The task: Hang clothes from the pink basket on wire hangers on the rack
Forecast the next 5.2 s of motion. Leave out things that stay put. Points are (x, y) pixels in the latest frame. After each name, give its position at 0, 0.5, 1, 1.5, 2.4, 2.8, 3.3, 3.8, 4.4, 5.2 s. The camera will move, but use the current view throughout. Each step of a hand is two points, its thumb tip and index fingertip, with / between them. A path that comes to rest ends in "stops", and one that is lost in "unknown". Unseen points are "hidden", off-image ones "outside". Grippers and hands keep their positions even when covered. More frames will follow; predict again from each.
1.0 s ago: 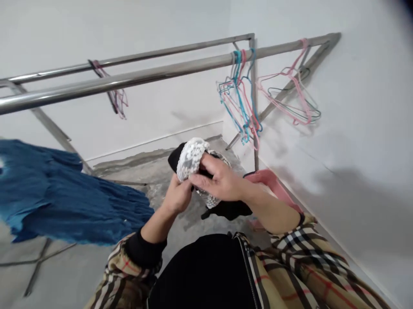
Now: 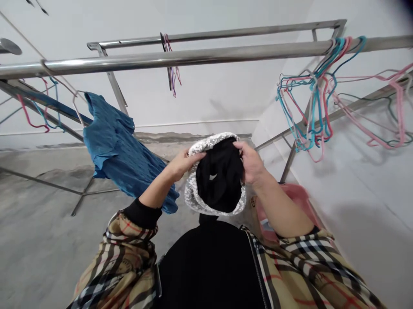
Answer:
black top with white lace collar: (217, 176) (241, 178) (212, 177) (219, 179) (229, 177) (220, 194) (196, 210) (198, 199) (203, 173) (211, 192)
white wire hanger: hidden hidden hidden hidden hidden hidden hidden (272, 118) (253, 176) (231, 193)
left hand: (206, 154)/(205, 148) (225, 188)/(226, 194) (201, 137)/(199, 137) (219, 151)/(220, 151) (207, 154)/(209, 149) (212, 184)/(211, 181) (204, 186)/(200, 185) (197, 173)/(195, 174) (200, 156)/(198, 155) (208, 169)/(206, 169)

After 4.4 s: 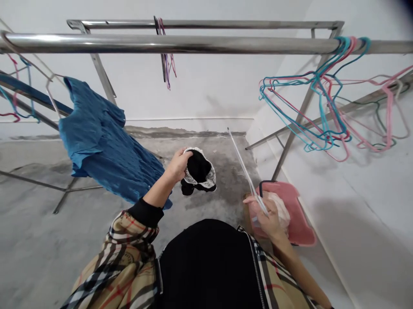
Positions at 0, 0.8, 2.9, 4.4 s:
black top with white lace collar: (198, 172) (206, 191) (220, 192) (216, 193)
white wire hanger: (248, 176) (227, 193) (223, 171) (216, 176)
left hand: (195, 154)/(193, 153) (203, 168)/(200, 168) (199, 175)/(197, 168) (197, 174)/(197, 170)
right hand: (250, 199)/(243, 202) (241, 195)/(235, 202) (261, 178)/(259, 176) (247, 184)/(245, 183)

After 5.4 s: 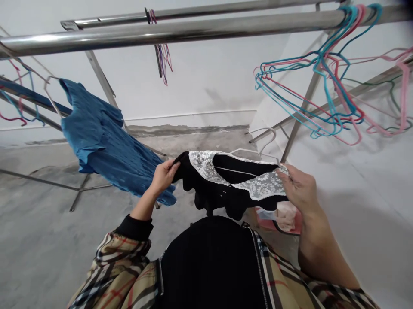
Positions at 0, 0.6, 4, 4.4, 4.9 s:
black top with white lace collar: (227, 182) (201, 173) (135, 139) stops
white wire hanger: (248, 163) (203, 159) hidden hidden (115, 82)
white lace blouse: hidden hidden (313, 183) (290, 186) (247, 182)
left hand: (178, 162)/(180, 160) (228, 187)/(225, 171) (253, 195)/(253, 189) (260, 190)/(254, 170) (233, 160)/(237, 155)
right hand: (276, 172)/(272, 166) (230, 174)/(226, 172) (341, 179)/(340, 180) (356, 166)/(349, 176) (269, 163)/(265, 158)

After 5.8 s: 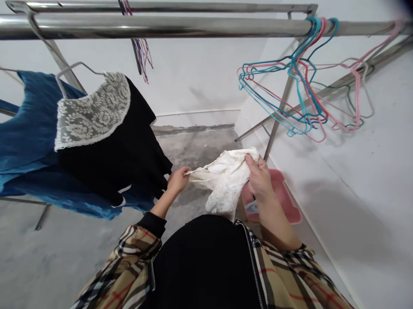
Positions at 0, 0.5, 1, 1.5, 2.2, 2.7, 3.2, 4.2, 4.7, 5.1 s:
white lace blouse: (226, 178) (220, 177) (199, 191) (200, 198) (181, 178) (191, 181) (204, 188) (202, 187) (208, 178) (207, 184)
blue wire hanger: hidden hidden (286, 89) (277, 81) (230, 173) (205, 172) (206, 172) (201, 169) (198, 165) (203, 168)
left hand: (190, 175)/(192, 171) (193, 167)/(194, 164) (198, 175)/(197, 174) (196, 180)/(195, 179) (177, 154)/(177, 154) (192, 162)/(192, 161) (200, 165)/(199, 157) (187, 167)/(187, 163) (187, 165)/(187, 162) (189, 168)/(191, 164)
right hand: (245, 156)/(242, 154) (254, 160)/(251, 159) (310, 118)/(319, 106) (309, 94)/(296, 101) (271, 189)/(261, 188) (229, 188)/(222, 187) (242, 176)/(238, 174) (235, 166)/(233, 165) (235, 175)/(235, 179) (241, 169)/(238, 165)

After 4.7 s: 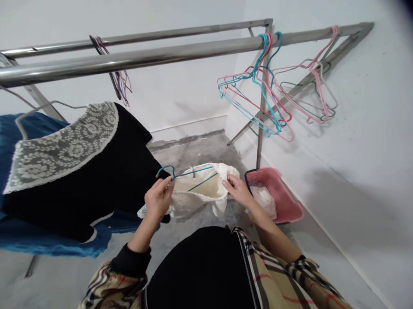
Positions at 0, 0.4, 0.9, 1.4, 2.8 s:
white lace blouse: (197, 191) (196, 197) (201, 200) (201, 202) (178, 164)
blue wire hanger: (186, 179) (191, 182) (190, 186) (193, 186) (155, 109)
left hand: (174, 182)/(175, 178) (175, 184)/(178, 180) (173, 187)/(175, 182) (184, 187)/(186, 182) (56, 189)/(4, 185)
right hand: (224, 183)/(225, 187) (228, 176)/(225, 172) (231, 175)/(229, 174) (222, 182)/(219, 182) (208, 123)/(194, 111)

